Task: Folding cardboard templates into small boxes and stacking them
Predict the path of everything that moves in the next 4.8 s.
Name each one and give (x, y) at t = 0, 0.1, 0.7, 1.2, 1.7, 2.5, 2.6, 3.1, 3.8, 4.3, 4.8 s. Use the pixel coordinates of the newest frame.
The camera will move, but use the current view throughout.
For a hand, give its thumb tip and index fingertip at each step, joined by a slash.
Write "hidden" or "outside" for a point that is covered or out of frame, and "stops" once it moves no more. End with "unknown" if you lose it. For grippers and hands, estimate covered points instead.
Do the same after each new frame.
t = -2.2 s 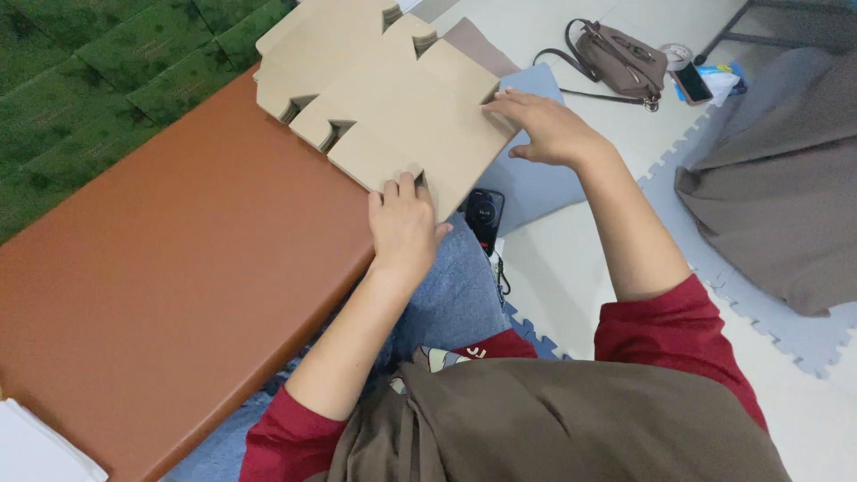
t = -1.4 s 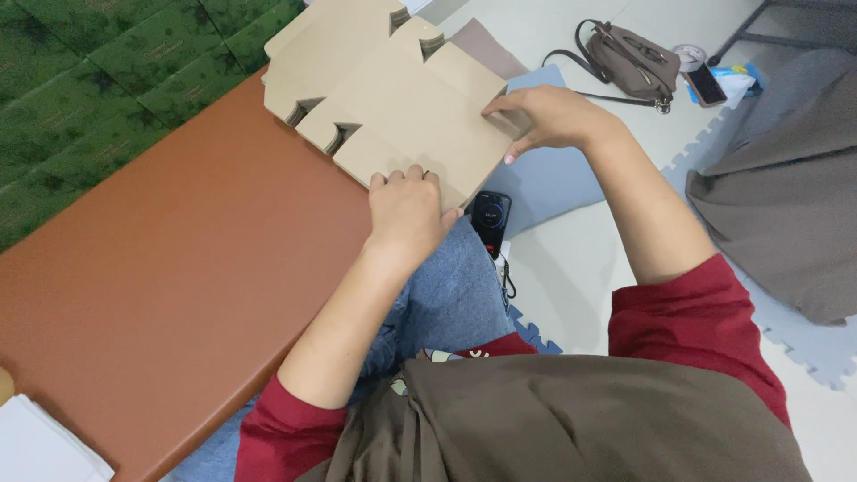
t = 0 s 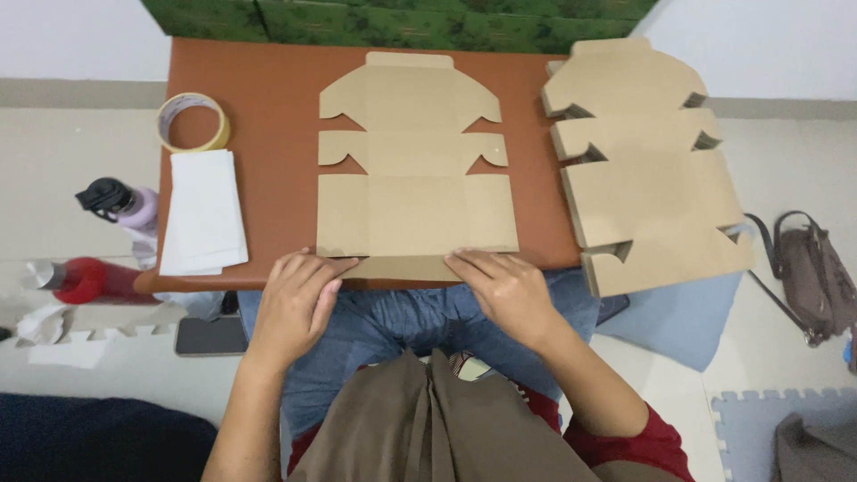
green and brown floral cardboard box template: (412, 171) (409, 165) (405, 152) (406, 150) (410, 164) (409, 177) (407, 177) (409, 175) (392, 192) stops
left hand: (342, 279)/(354, 268) (332, 264)/(336, 265) (345, 217)/(350, 208) (330, 218)/(350, 191) (367, 285)/(366, 215) (341, 203)/(314, 173) (340, 196)/(308, 169) (307, 207)/(308, 175) (391, 199)/(369, 166) (412, 209)/(385, 160) (415, 211)/(397, 168)
right hand: (467, 270)/(447, 261) (473, 265)/(460, 257) (440, 249)/(427, 218) (341, 270)/(354, 210) (459, 285)/(470, 217) (487, 200)/(511, 154) (472, 199)/(472, 167) (324, 235)/(319, 178) (417, 270)/(440, 227) (446, 238)/(459, 192) (427, 181)/(441, 141)

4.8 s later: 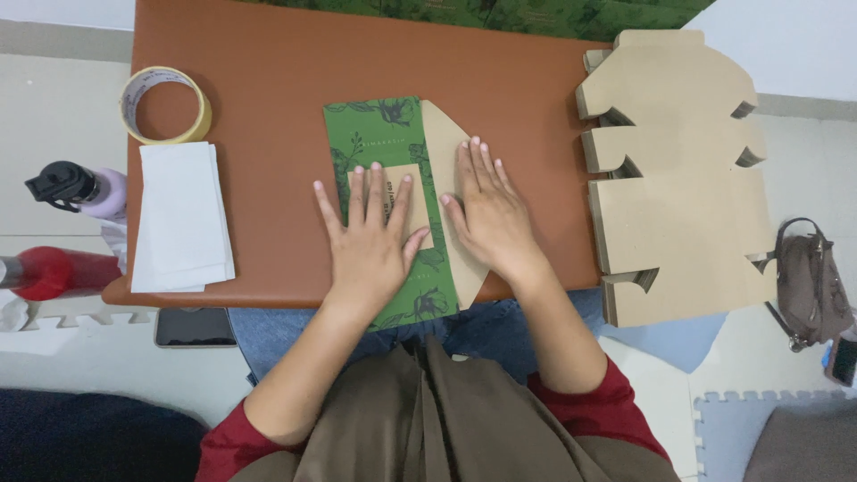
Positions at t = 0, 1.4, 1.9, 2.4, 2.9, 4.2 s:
green and brown floral cardboard box template: (408, 210) (397, 210) (400, 213) (413, 182) (432, 131) (440, 165)
left hand: (429, 230)/(411, 180) (363, 242)/(354, 200) (360, 241)/(354, 202) (390, 271)/(382, 232) (405, 236)/(393, 171) (462, 312)/(465, 270)
right hand: (444, 195)/(462, 148) (400, 275)/(402, 220) (371, 246)/(403, 150) (525, 135)/(542, 141) (504, 119)/(518, 68) (490, 280)/(489, 239)

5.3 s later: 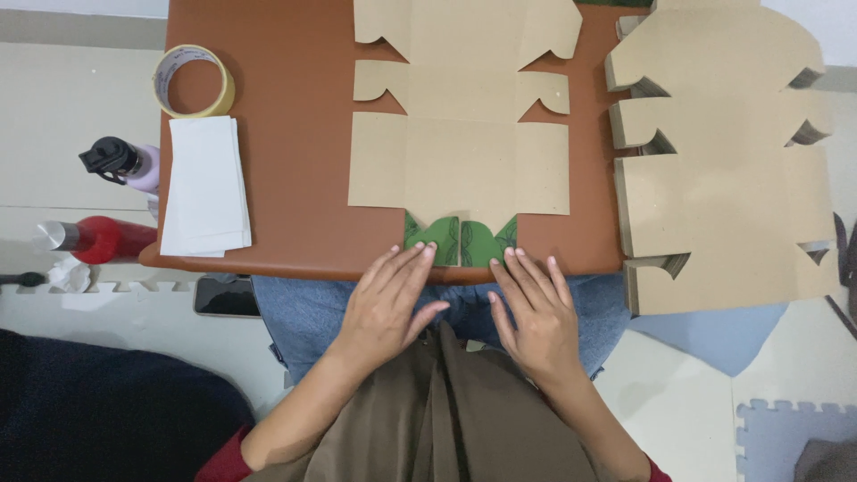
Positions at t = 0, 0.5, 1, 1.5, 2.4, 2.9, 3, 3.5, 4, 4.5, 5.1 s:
green and brown floral cardboard box template: (461, 134) (462, 133) (459, 131) (450, 123) (444, 116) (440, 190) (440, 189) (443, 188) (445, 182) (445, 188) (453, 186)
left hand: (449, 304)/(434, 249) (426, 252)/(403, 215) (422, 251)/(399, 206) (425, 246)/(407, 179) (457, 157)/(435, 117) (446, 235)/(396, 182) (445, 233)/(400, 179) (445, 235)/(407, 156) (430, 177)/(408, 148) (430, 178)/(414, 118) (419, 92)/(424, 57)
right hand: (490, 293)/(490, 264) (501, 258)/(524, 224) (498, 255)/(509, 223) (496, 241)/(512, 193) (461, 155)/(473, 112) (454, 235)/(481, 185) (455, 233)/(480, 183) (454, 236)/(489, 161) (477, 155)/(487, 136) (481, 158)/(475, 112) (484, 85)/(468, 46)

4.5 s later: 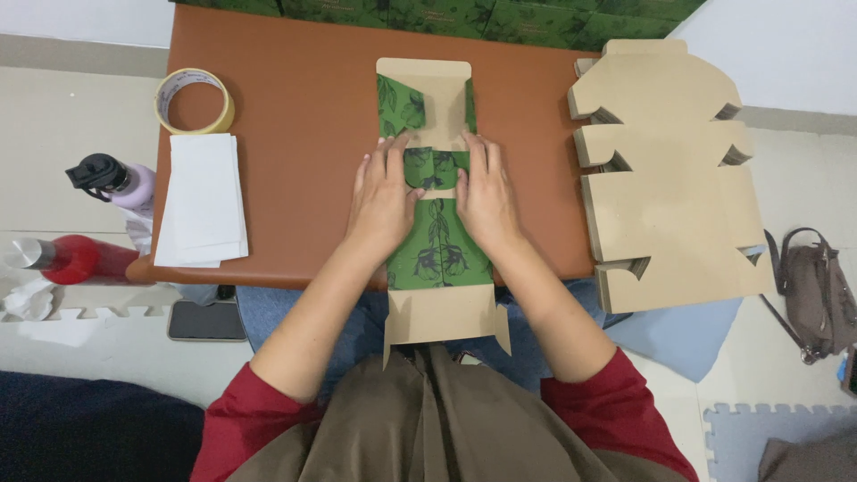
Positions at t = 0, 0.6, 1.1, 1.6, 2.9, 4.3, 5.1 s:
green and brown floral cardboard box template: (435, 201) (439, 202) (423, 176) (417, 172) (416, 168) (451, 171) (414, 166)
left hand: (421, 192)/(407, 137) (408, 117)/(412, 87) (339, 126)/(311, 94) (311, 217)/(273, 176) (475, 227)/(470, 237) (380, 215)/(407, 202) (377, 272)/(366, 282)
right hand: (467, 174)/(462, 133) (467, 111)/(452, 78) (598, 163)/(599, 121) (591, 274)/(606, 242) (537, 224)/(529, 226) (508, 288)/(498, 289) (422, 234)/(426, 236)

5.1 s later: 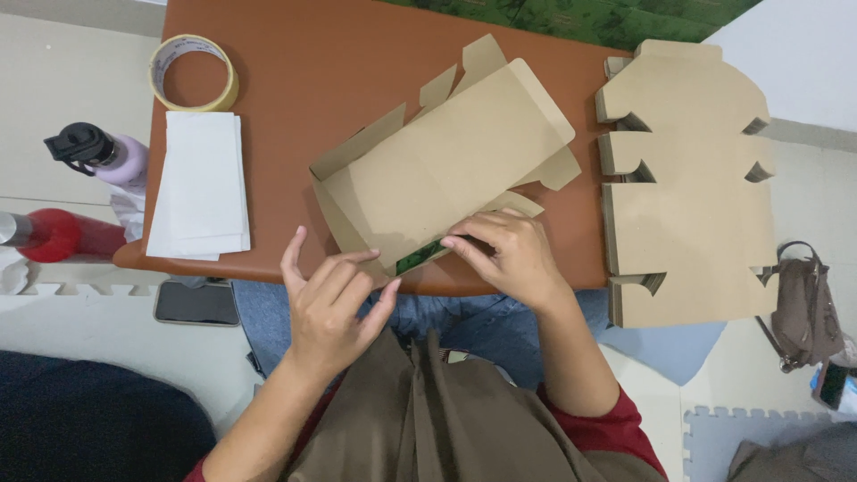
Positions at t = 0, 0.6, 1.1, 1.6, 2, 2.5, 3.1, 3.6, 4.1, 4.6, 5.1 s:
green and brown floral cardboard box template: (442, 167) (444, 164) (441, 158) (449, 154) (451, 147) (439, 151) (441, 151) (438, 150) (443, 151) (462, 149) (495, 130)
left hand: (396, 279)/(384, 289) (414, 257)/(410, 261) (424, 247)/(418, 247) (424, 247)/(418, 250) (429, 249)/(416, 255) (384, 282)/(407, 244) (422, 248)/(441, 237) (435, 236)/(433, 241) (444, 244)/(448, 225) (471, 275)/(469, 252) (407, 246)/(401, 222)
right hand: (444, 240)/(448, 241) (440, 236)/(440, 245) (530, 203)/(520, 202) (482, 217)/(479, 222) (454, 229)/(447, 238) (497, 243)/(492, 216) (474, 262)/(461, 241) (478, 259)/(462, 245) (466, 259)/(451, 243) (518, 249)/(516, 237) (476, 254)/(485, 226)

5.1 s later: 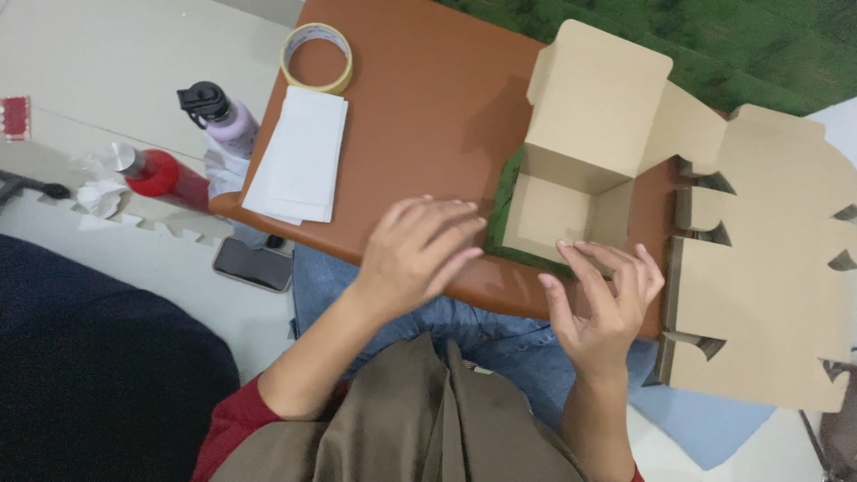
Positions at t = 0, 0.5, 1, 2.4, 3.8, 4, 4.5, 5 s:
green and brown floral cardboard box template: (583, 161) (583, 161) (583, 161) (583, 161) (587, 213) (589, 214) (584, 217) (592, 206)
white paper sheet: (300, 154) (302, 150) (299, 154) (559, 218) (593, 225) (593, 225) hidden hidden
left hand: (483, 250)/(482, 225) (279, 205)/(270, 173) (294, 206)/(281, 152) (510, 207)/(513, 210) (520, 196)/(551, 136) (515, 211)/(543, 159) (508, 238)/(542, 165) (531, 241)/(546, 224)
right hand: (544, 272)/(559, 247) (307, 202)/(300, 188) (314, 190)/(309, 189) (581, 236)/(583, 231) (682, 230)/(674, 196) (671, 245)/(680, 190) (625, 278)/(646, 212) (629, 266)/(639, 255)

